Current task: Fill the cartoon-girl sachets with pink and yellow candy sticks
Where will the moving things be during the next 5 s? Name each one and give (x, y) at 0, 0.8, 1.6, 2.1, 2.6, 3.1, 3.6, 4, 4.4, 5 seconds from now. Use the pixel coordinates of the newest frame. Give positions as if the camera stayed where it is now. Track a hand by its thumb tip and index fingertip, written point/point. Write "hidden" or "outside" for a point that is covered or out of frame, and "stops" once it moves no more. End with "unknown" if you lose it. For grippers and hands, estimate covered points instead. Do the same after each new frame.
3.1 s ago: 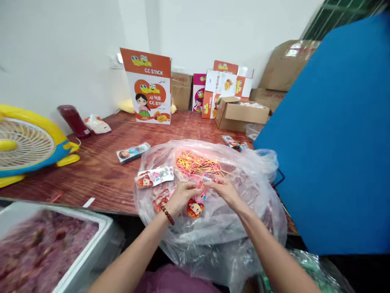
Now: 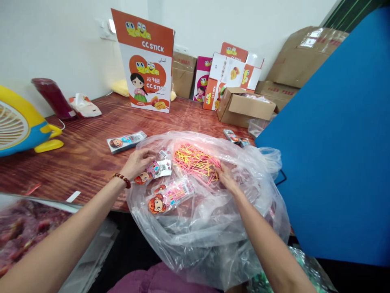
cartoon-girl sachet: (152, 169) (163, 177) (174, 194) (177, 197) (187, 211) (188, 216) (191, 218) (192, 219) (196, 213) (195, 199)
bunch of pink candy sticks: (214, 164) (220, 167) (217, 166) (220, 176) (222, 176) (212, 188) (236, 178) (225, 181) (213, 186) (197, 191)
left hand: (158, 158)/(157, 158) (169, 164)/(167, 163) (180, 177)/(179, 176) (184, 180)/(181, 178) (200, 195)/(194, 198) (202, 199)/(194, 208) (204, 200)/(196, 212) (204, 198)/(197, 209) (205, 194)/(204, 197) (197, 184)/(201, 186)
right hand: (215, 167)/(211, 167) (216, 168)/(213, 166) (214, 172)/(213, 172) (213, 178)/(214, 178) (219, 176)/(217, 176) (207, 189)/(207, 192) (232, 175)/(228, 176) (218, 180)/(212, 181) (216, 179)/(210, 169) (209, 185)/(212, 188)

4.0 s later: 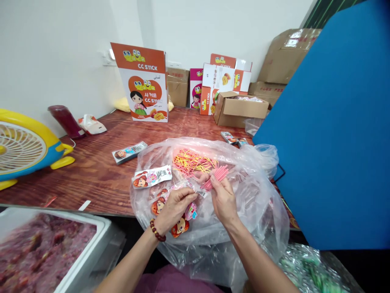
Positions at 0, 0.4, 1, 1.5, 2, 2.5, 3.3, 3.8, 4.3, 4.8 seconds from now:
cartoon-girl sachet: (188, 214) (193, 209) (192, 196) (189, 197) (187, 196) (185, 196) (184, 197) (185, 197) (185, 199) (160, 191)
bunch of pink candy sticks: (216, 177) (206, 182) (194, 189) (192, 188) (189, 186) (188, 187) (187, 189) (188, 190) (187, 189) (162, 181)
left hand: (199, 195)/(194, 206) (200, 191)/(200, 195) (193, 183)/(196, 184) (196, 190)/(193, 191) (194, 190)/(192, 188) (191, 191)/(190, 188) (190, 196)/(190, 191) (190, 197)/(190, 193) (191, 198)/(189, 193) (166, 183)/(164, 185)
right hand: (210, 177)/(205, 179) (207, 176)/(203, 168) (204, 182)/(207, 185) (199, 177)/(202, 180) (191, 180)/(197, 185) (189, 185)/(193, 186) (194, 172)/(201, 180) (191, 179)/(191, 184) (201, 155)/(202, 159) (209, 170)/(214, 175)

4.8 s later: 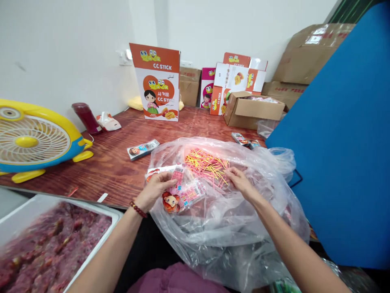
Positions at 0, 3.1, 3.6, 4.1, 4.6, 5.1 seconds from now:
cartoon-girl sachet: (174, 189) (186, 188) stops
cartoon-girl sachet: (158, 173) (158, 173) (171, 170) (167, 168) (186, 171) (202, 212)
bunch of pink candy sticks: (176, 179) (190, 193) (190, 193) (190, 193) hidden hidden
bunch of pink and yellow candy sticks: hidden (226, 168) (222, 171) (222, 167) (222, 175) (228, 178)
left hand: (182, 182)/(178, 183) (174, 167)/(171, 167) (174, 166)/(172, 167) (172, 162)/(171, 164) (187, 166)/(184, 165) (206, 199)/(203, 203)
right hand: (223, 171)/(227, 177) (219, 169)/(217, 168) (218, 175)/(219, 178) (218, 169)/(217, 172) (217, 174)/(217, 177) (225, 182)/(227, 184)

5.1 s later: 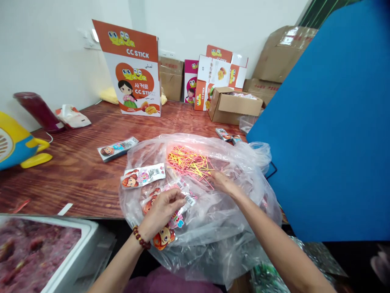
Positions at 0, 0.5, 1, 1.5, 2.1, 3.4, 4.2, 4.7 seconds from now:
cartoon-girl sachet: (174, 221) (175, 217) (175, 214) (174, 218) (183, 215) (190, 199) (185, 195) (182, 196)
bunch of pink and yellow candy sticks: (211, 174) (214, 173) (202, 182) (194, 185) (216, 175) (194, 185) (190, 182) (187, 185)
left hand: (187, 199)/(185, 203) (186, 197)/(183, 199) (189, 196)/(187, 199) (188, 196)/(182, 206) (191, 196)/(191, 206) (194, 181)/(195, 181) (190, 184)/(191, 180) (188, 187)/(188, 188)
right hand: (208, 178)/(211, 180) (211, 171)/(211, 172) (198, 181)/(200, 186) (194, 189)/(195, 192) (216, 167)/(213, 170) (198, 175)/(188, 170) (199, 173)/(202, 177) (192, 179)/(195, 181)

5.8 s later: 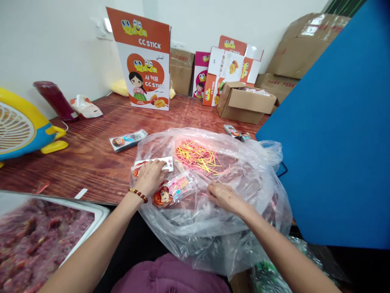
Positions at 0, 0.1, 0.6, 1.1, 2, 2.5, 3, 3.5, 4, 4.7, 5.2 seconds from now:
cartoon-girl sachet: (155, 166) (155, 166) (155, 166) (155, 166) (155, 166) (160, 166) (161, 166) (161, 167) (161, 166) (172, 175) (180, 181)
left hand: (166, 170)/(166, 166) (163, 166)/(164, 163) (161, 165)/(161, 161) (161, 166)/(161, 161) (162, 166)/(162, 160) (162, 161)/(160, 161) (164, 162)/(161, 160) (162, 160)/(160, 163) (162, 156)/(163, 158) (168, 159)/(167, 159) (175, 165)/(173, 165)
right hand: (211, 196)/(212, 197) (212, 195)/(213, 196) (223, 170)/(221, 173) (228, 169)/(227, 170) (213, 186)/(213, 188) (217, 169)/(216, 170) (209, 163)/(206, 162) (214, 165)/(213, 165) (214, 159)/(212, 162) (215, 163)/(215, 165) (211, 165)/(212, 168)

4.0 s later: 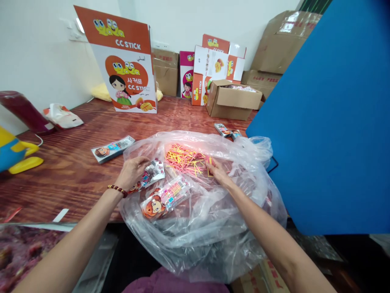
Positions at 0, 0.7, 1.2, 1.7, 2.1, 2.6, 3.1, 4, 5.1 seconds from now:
cartoon-girl sachet: (148, 177) (155, 188) (163, 195) (171, 207) (192, 200) (201, 197) (208, 200) (212, 200) (211, 184)
bunch of pink and yellow candy sticks: (210, 166) (211, 167) (208, 168) (212, 170) (215, 171) (221, 174) (222, 172) (236, 165) (213, 168)
left hand: (150, 163)/(152, 165) (155, 168)/(154, 167) (163, 174)/(161, 173) (184, 183)/(180, 187) (201, 179)/(202, 185) (209, 179)/(209, 183) (216, 184)/(209, 191) (215, 185)/(212, 194) (213, 168)/(214, 170)

